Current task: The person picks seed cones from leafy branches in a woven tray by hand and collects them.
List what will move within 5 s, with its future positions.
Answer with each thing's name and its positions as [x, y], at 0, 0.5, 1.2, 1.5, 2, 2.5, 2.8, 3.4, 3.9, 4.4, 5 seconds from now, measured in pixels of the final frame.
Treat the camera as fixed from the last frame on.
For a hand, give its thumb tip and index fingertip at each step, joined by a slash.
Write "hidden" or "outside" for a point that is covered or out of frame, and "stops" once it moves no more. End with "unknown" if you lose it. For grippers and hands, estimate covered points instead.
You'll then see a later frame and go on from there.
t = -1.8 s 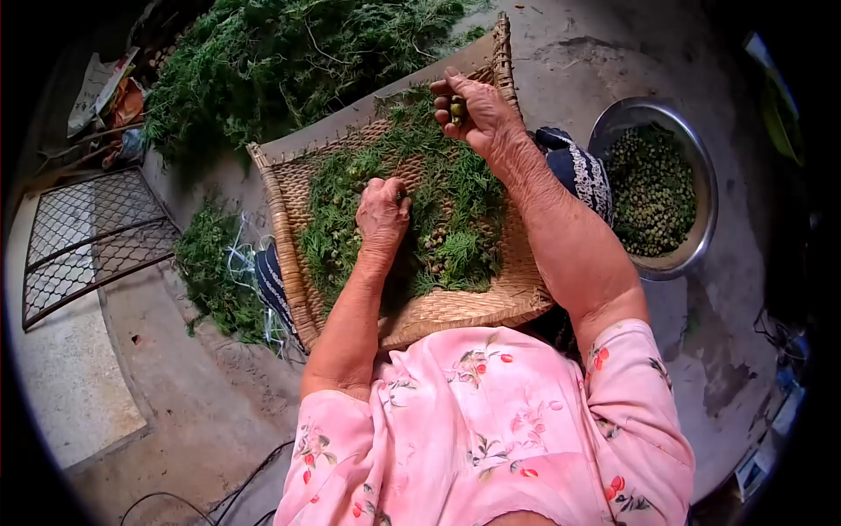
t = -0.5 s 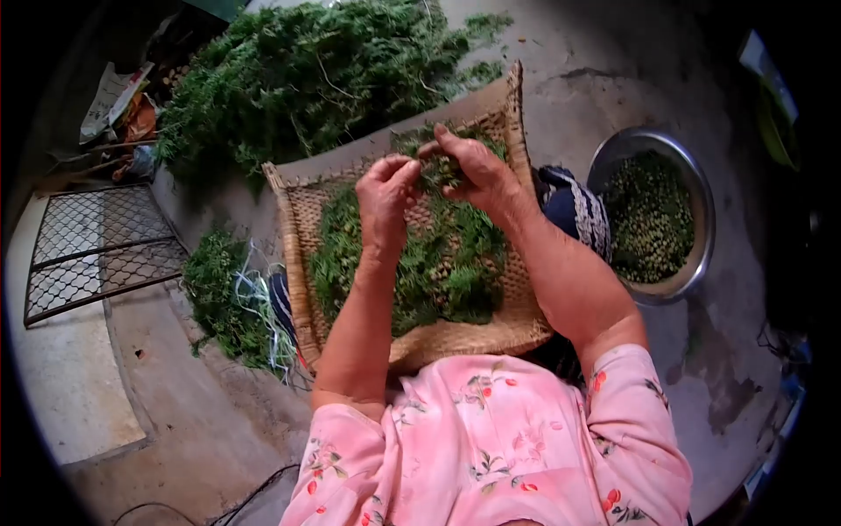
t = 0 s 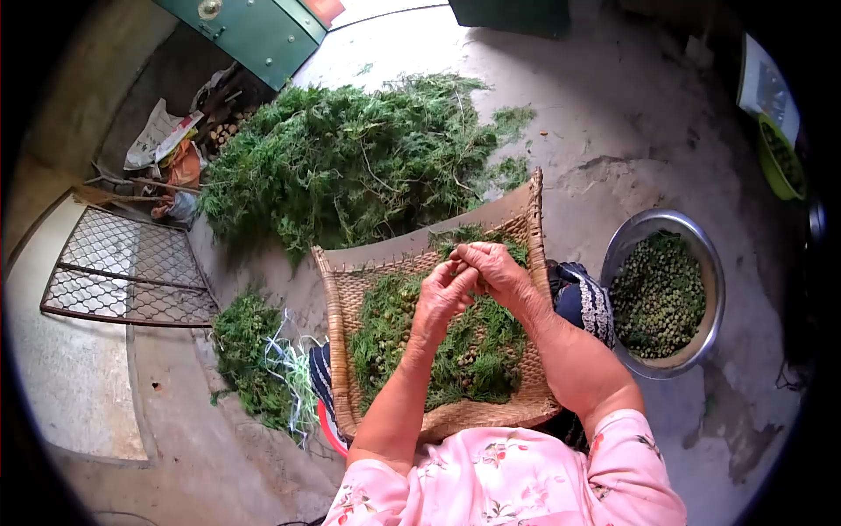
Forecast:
left hand: [466, 268]/[466, 263] [451, 270]/[457, 275] [429, 311]/[429, 307] [433, 306]/[428, 304] [406, 298]/[402, 296] [409, 293]/[406, 290] [415, 291]/[408, 286] [408, 277]/[408, 277] [419, 289]/[414, 282] [399, 280]/[402, 281] [418, 285]/[417, 285]
right hand: [464, 245]/[457, 258] [475, 233]/[458, 250] [470, 243]/[463, 249] [474, 240]/[465, 248] [471, 241]/[462, 248] [469, 242]/[462, 248] [469, 241]/[462, 247] [471, 238]/[463, 245] [472, 237]/[466, 245] stops

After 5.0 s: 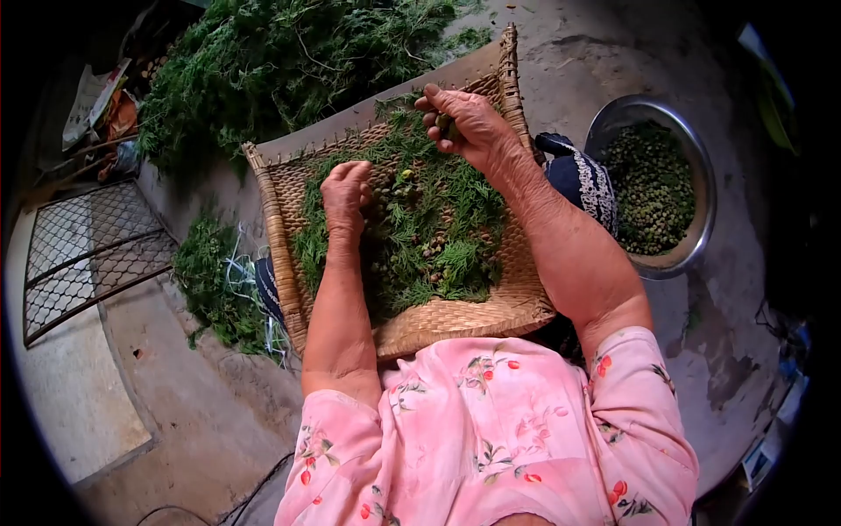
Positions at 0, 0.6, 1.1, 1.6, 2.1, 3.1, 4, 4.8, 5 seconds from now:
left hand: [365, 165]/[364, 165] [376, 91]/[412, 86] [382, 151]/[384, 147] [385, 152]/[390, 151] [389, 131]/[391, 124] [396, 192]/[397, 186] [381, 166]/[387, 165] [418, 187]/[415, 179] [402, 179]/[404, 170]
right hand: [431, 87]/[420, 106] [438, 80]/[415, 117] [437, 73]/[413, 113] [434, 83]/[419, 121] [430, 84]/[417, 123] [432, 79]/[418, 114] stops

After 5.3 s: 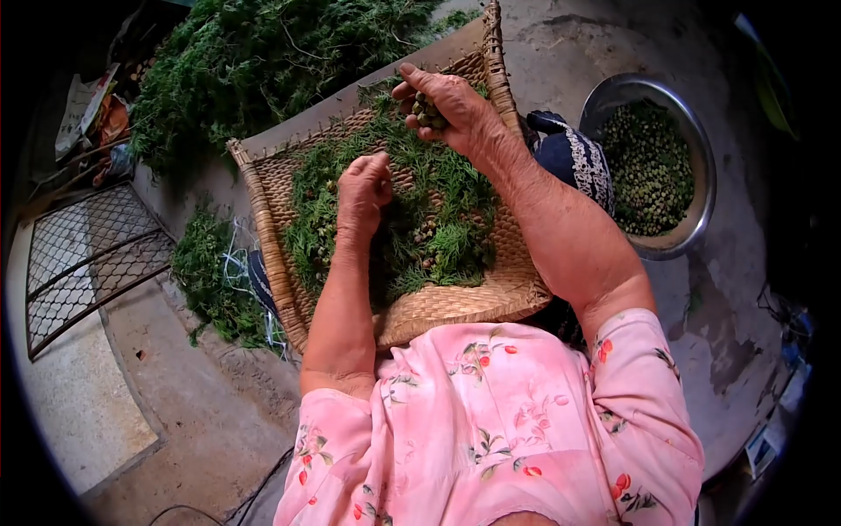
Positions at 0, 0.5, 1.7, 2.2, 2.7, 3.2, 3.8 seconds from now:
left hand: [382, 156]/[386, 161] [400, 165]/[399, 164] [325, 148]/[333, 143] [379, 177]/[361, 176] [379, 177]/[362, 171] [333, 133]/[346, 126] [353, 83]/[397, 76]

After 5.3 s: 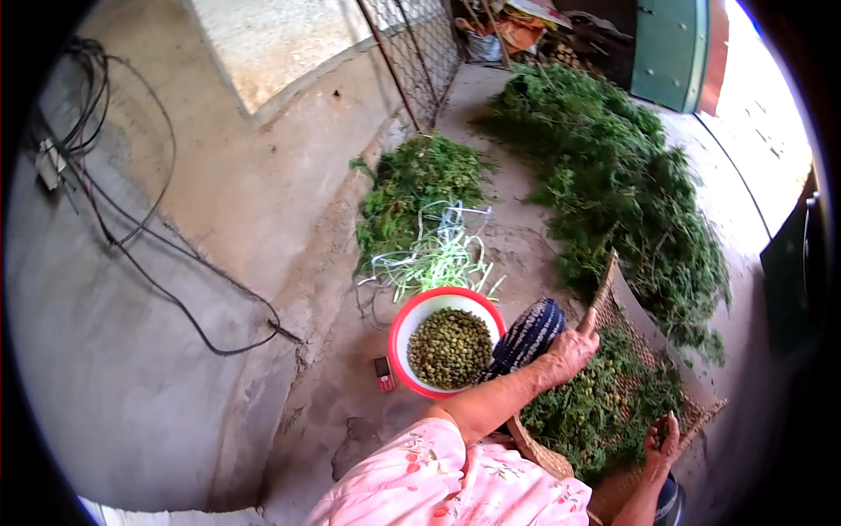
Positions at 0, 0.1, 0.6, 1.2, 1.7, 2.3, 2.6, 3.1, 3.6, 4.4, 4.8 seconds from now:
woven wicker tray: [607, 401] [605, 400] [609, 398] [614, 397] [623, 408] stops

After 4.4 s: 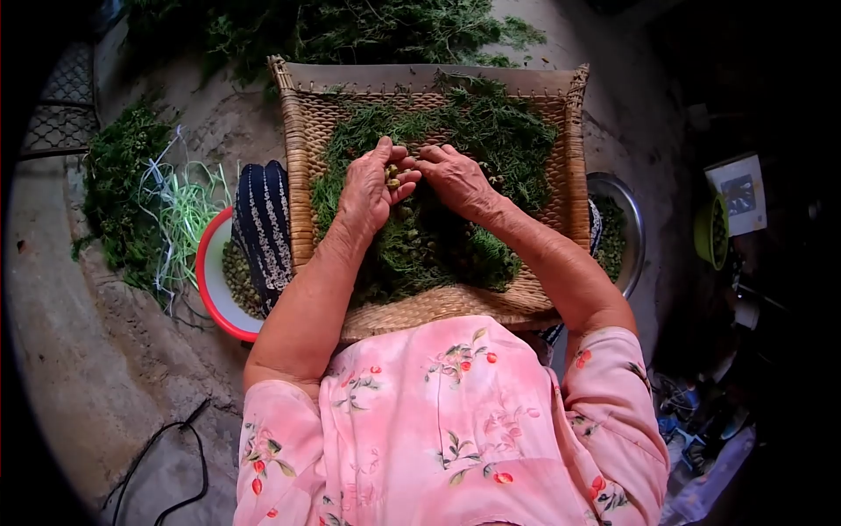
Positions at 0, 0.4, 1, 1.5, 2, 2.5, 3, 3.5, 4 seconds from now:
handful of green and brown seed cones: [392, 176] [393, 177] [403, 177] [401, 178] [408, 177] [408, 179] [417, 183] [412, 182] [409, 182]
left hand: [383, 136]/[403, 152] [387, 139]/[404, 153] [395, 142]/[415, 155] [394, 144]/[411, 156] [405, 143]/[423, 155] [407, 145]/[421, 155] stops
right hand: [431, 174]/[421, 167] [445, 148]/[447, 143] [448, 137]/[439, 128] [457, 181]/[450, 179] [486, 148]/[479, 143] [484, 164]/[481, 163] [461, 154]/[455, 146] [487, 163]/[478, 160] [475, 179]/[461, 173]

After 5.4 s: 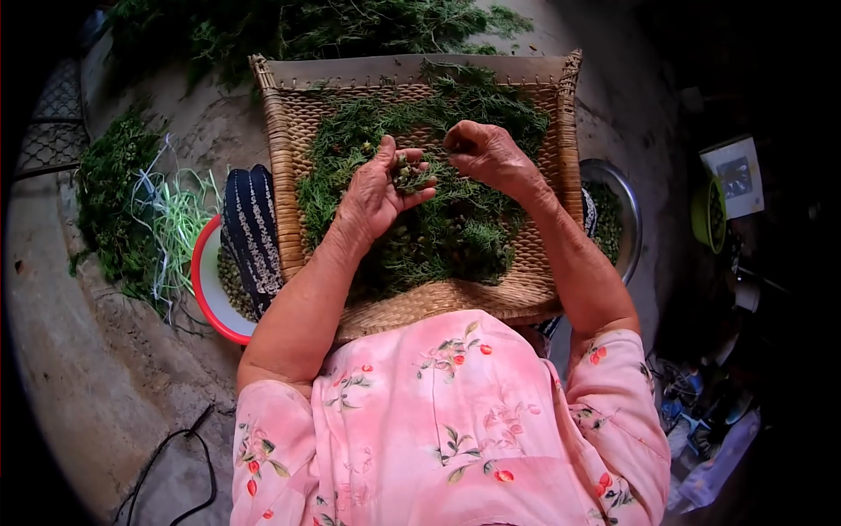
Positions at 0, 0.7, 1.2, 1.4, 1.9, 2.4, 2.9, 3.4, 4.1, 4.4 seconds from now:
handful of green and brown seed cones: [406, 175] [405, 176] [404, 178] [403, 178] [397, 173] [398, 172] [398, 174] [399, 175] [396, 175] [381, 162]
left hand: [387, 137]/[418, 155] [393, 138]/[417, 156] [402, 144]/[415, 157] [400, 144]/[413, 156] [392, 140]/[404, 151] [394, 141]/[404, 153] [394, 142]/[406, 153] [392, 142]/[407, 153] [390, 138]/[406, 150] [372, 127]/[391, 136]
right hand: [450, 160]/[451, 149] [436, 169]/[431, 153] [461, 212]/[462, 207] [448, 167]/[443, 160] [495, 133]/[490, 125] [488, 156]/[485, 149] [477, 149]/[473, 142] [450, 145]/[448, 137] [481, 195]/[483, 197] [460, 157]/[449, 142]

